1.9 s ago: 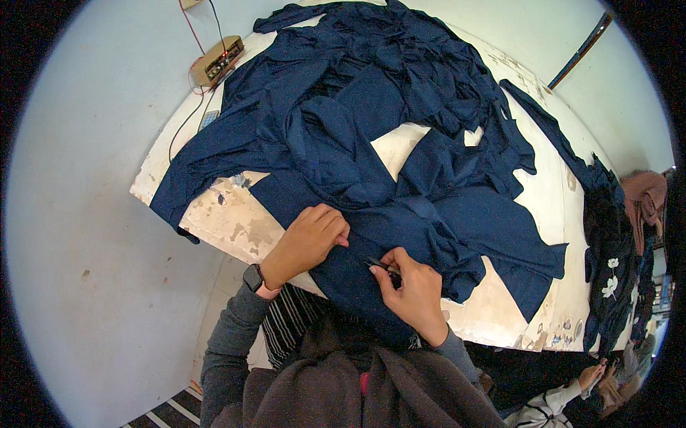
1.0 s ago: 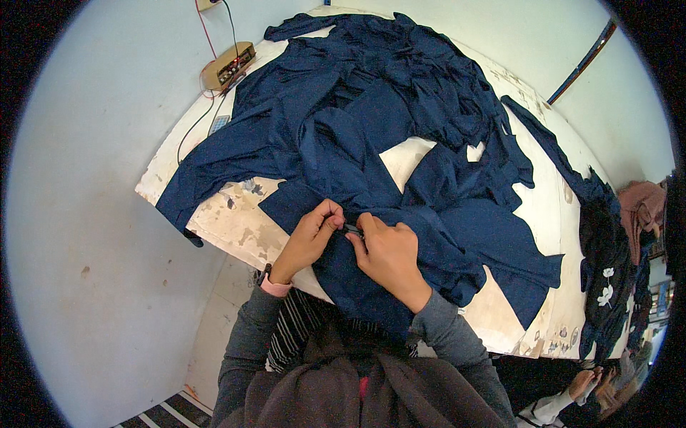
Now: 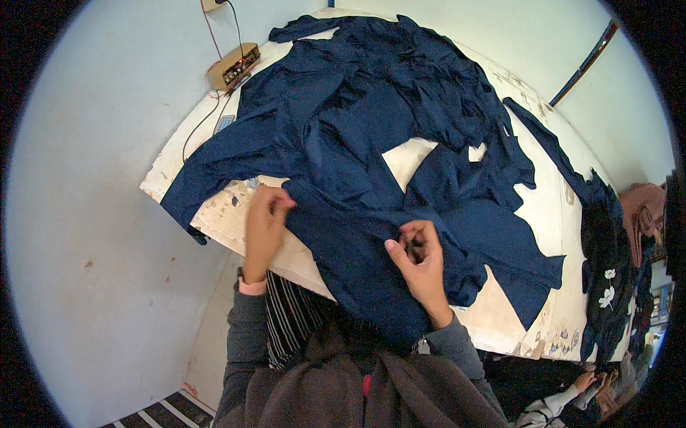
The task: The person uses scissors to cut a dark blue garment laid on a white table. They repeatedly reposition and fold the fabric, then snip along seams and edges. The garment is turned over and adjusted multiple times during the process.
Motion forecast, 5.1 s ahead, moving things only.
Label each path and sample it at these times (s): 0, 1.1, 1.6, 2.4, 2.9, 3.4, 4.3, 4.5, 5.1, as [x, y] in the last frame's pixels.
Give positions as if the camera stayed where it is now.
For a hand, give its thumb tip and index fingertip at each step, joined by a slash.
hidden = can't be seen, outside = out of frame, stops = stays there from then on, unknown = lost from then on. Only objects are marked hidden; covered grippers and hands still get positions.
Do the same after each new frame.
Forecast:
dark blue collared shirt: [381, 230] [389, 221] [396, 225] [399, 221] [402, 222] [406, 224] stops
small black thread snips: [412, 248] [429, 262] hidden hidden [410, 326] [409, 322] [435, 310] [421, 310] [418, 316]
left hand: [290, 204]/[289, 205] [348, 247]/[363, 256] [367, 245]/[358, 262] [382, 260]/[385, 237] [386, 272]/[375, 224] [388, 271]/[351, 206] [391, 294]/[388, 293] stops
right hand: [384, 244]/[401, 227] [413, 266]/[419, 245] [422, 311]/[416, 298] [399, 322]/[398, 313] [410, 318]/[406, 302] [411, 307]/[412, 290] [414, 312]/[410, 295] stops

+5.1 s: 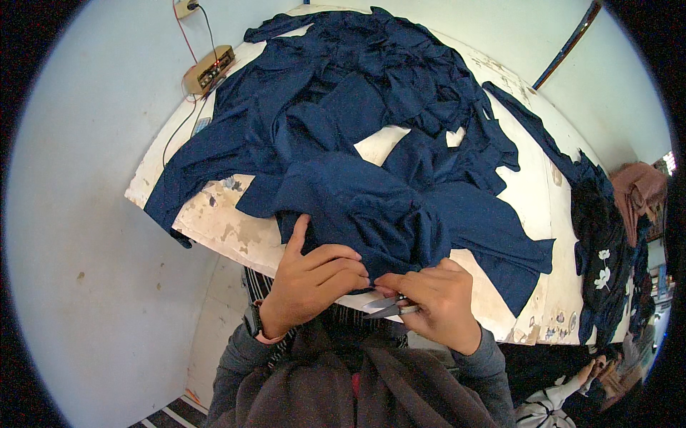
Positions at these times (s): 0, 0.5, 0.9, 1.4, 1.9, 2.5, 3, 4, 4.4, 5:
small black thread snips: [394, 306] [383, 322] [410, 282] [397, 286] [397, 287] [366, 313] [391, 320] [378, 304] [418, 272] [415, 274]
left hand: [361, 283]/[358, 280] [359, 280]/[355, 278] [350, 283]/[343, 279] [356, 284]/[348, 278] [356, 284]/[348, 277] [325, 293]/[301, 259] [349, 283]/[350, 247] [348, 281]/[351, 245] [331, 272]/[337, 239] [335, 276]/[342, 242]
right hand: [393, 305]/[381, 281] [385, 330]/[380, 303] [396, 294]/[405, 276] [387, 295]/[396, 283] [388, 294]/[398, 283] [375, 295]/[369, 289] [374, 320]/[381, 303] [387, 305]/[378, 285] [397, 283]/[409, 263] [392, 281]/[405, 258]

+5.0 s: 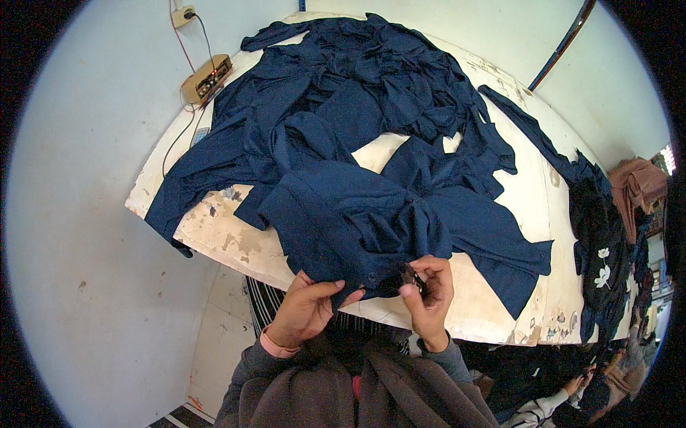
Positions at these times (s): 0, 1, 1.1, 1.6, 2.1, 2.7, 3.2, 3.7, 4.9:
dark blue collared shirt: [375, 220] [376, 223] [377, 222] [376, 222] [376, 223] [375, 224] [380, 239] [363, 231] [338, 233]
small black thread snips: [414, 280] [468, 293] [433, 269] [439, 254] [403, 276] [402, 272] [527, 318] [482, 244] [387, 282]
left hand: [336, 284]/[341, 251] [327, 244]/[344, 250] [326, 243]/[344, 245] [349, 261]/[349, 251] [346, 255]/[348, 244] [329, 248]/[347, 240] [299, 254]/[318, 227] [244, 228]/[231, 217] [290, 264]/[282, 257]
right hand: [391, 287]/[403, 265] [426, 286]/[435, 288] [407, 274]/[420, 261] [410, 241]/[416, 235] [387, 276]/[398, 260] [387, 271]/[397, 261] [509, 302]/[523, 281] [467, 225]/[471, 236] [379, 285]/[376, 269]

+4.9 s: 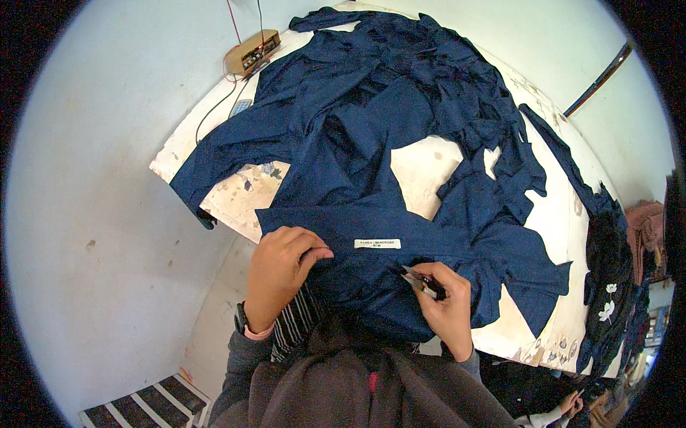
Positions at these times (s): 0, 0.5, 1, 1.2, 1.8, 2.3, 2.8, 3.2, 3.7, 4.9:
dark blue collared shirt: [386, 227] [378, 219] [374, 216] [373, 213] [371, 217] [372, 218] [355, 210] [362, 220] [381, 224] [379, 222]
small black thread snips: [422, 282] [360, 258] [353, 256] [363, 256] [371, 251] [340, 253] [354, 243] [399, 233] [400, 256] [374, 255]
left hand: [328, 251]/[321, 243] [319, 236]/[315, 234] [319, 234]/[316, 232] [261, 221]/[261, 220] [311, 257]/[308, 249] [310, 247]/[306, 241] [224, 225]/[219, 214] [305, 237]/[301, 228] [341, 246]/[339, 240] [341, 245]/[342, 238]
right hand: [414, 285]/[414, 268] [346, 258]/[366, 254] [332, 252]/[350, 247] [344, 251]/[363, 247] [358, 248]/[371, 247] [329, 252]/[347, 245] [339, 240]/[357, 234] [394, 227]/[398, 226] [388, 246]/[396, 245] [364, 253]/[379, 243]

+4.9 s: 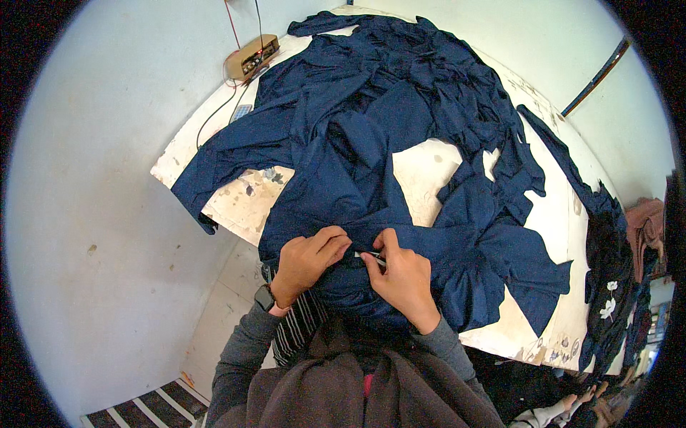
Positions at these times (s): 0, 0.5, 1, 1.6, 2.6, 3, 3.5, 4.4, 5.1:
dark blue collared shirt: [381, 225] [388, 237] [396, 245] [402, 245] [400, 247] [413, 244] [403, 211] [404, 237] [448, 241]
small black thread snips: [375, 258] [457, 256] [427, 275] [425, 275] [431, 271] [487, 272] [459, 270] [458, 269] hidden
left hand: [343, 248]/[344, 241] [238, 221]/[228, 213] [370, 276]/[363, 263] [374, 265]/[385, 257] [364, 243]/[367, 234] [392, 235]/[386, 183] [432, 279]/[442, 226] [410, 253]/[416, 252] [322, 185]/[337, 156]
right hand: [366, 256]/[381, 246] [450, 250]/[454, 245] [423, 275]/[431, 264] [411, 270]/[417, 265] [421, 272]/[440, 265] [461, 275]/[475, 257] [438, 275]/[440, 268] [442, 269]/[458, 258] unknown

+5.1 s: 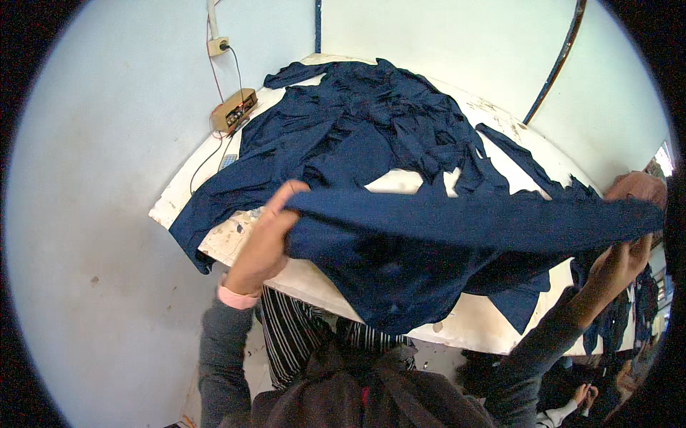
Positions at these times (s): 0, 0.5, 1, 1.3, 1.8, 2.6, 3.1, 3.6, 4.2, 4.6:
dark blue collared shirt: [407, 246] [427, 119] [399, 48] [370, 162] [355, 206] [357, 216] [356, 228] [360, 215] [358, 212] [361, 222]
small black thread snips: hidden hidden hidden [542, 231] [500, 287] [411, 292] stops
left hand: [298, 212]/[308, 189] outside unknown
right hand: [627, 225]/[639, 211] [594, 151]/[584, 129] unknown

